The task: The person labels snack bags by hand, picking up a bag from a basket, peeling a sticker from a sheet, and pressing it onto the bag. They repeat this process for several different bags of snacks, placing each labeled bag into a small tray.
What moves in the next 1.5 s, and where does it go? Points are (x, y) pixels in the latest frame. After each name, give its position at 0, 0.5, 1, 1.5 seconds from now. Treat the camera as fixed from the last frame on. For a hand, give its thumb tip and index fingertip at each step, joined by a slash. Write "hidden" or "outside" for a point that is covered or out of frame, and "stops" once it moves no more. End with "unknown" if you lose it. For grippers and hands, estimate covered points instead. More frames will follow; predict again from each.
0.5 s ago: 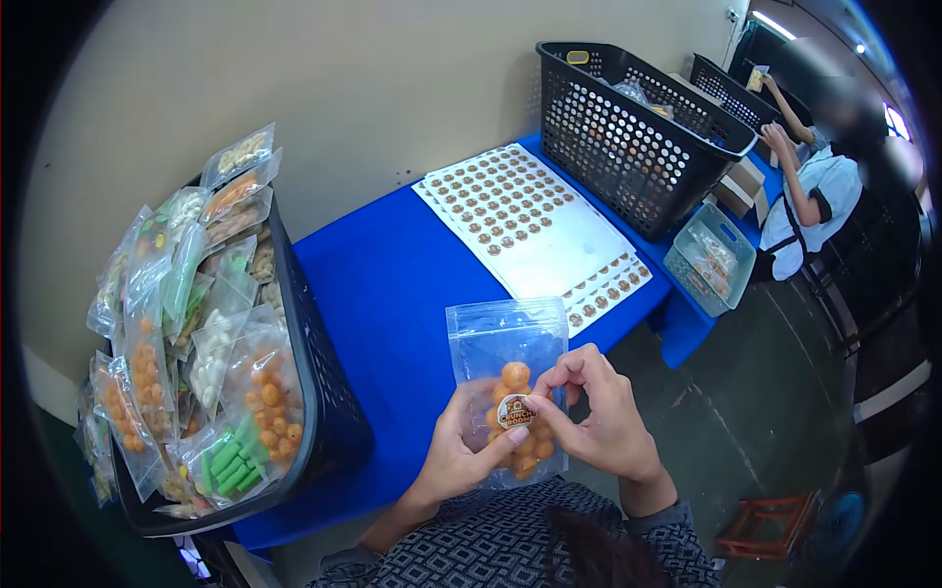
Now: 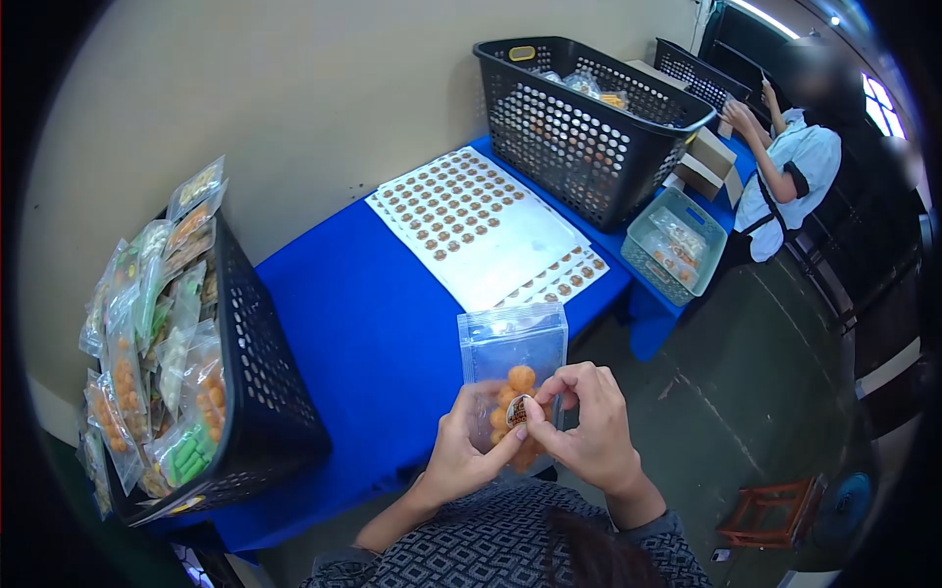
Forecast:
clear zip bag of orange snack balls: (514, 390) (671, 371) (732, 364) (754, 312)
round brown and white sticker: (517, 412) (686, 389) (740, 379) (758, 324)
left hand: (526, 429)/(509, 388) (679, 408)/(666, 371) (743, 419)/(729, 364) (762, 360)/(748, 312)
right hand: (530, 406)/(551, 392) (690, 385)/(705, 371) (740, 386)/(753, 367) (758, 328)/(771, 317)

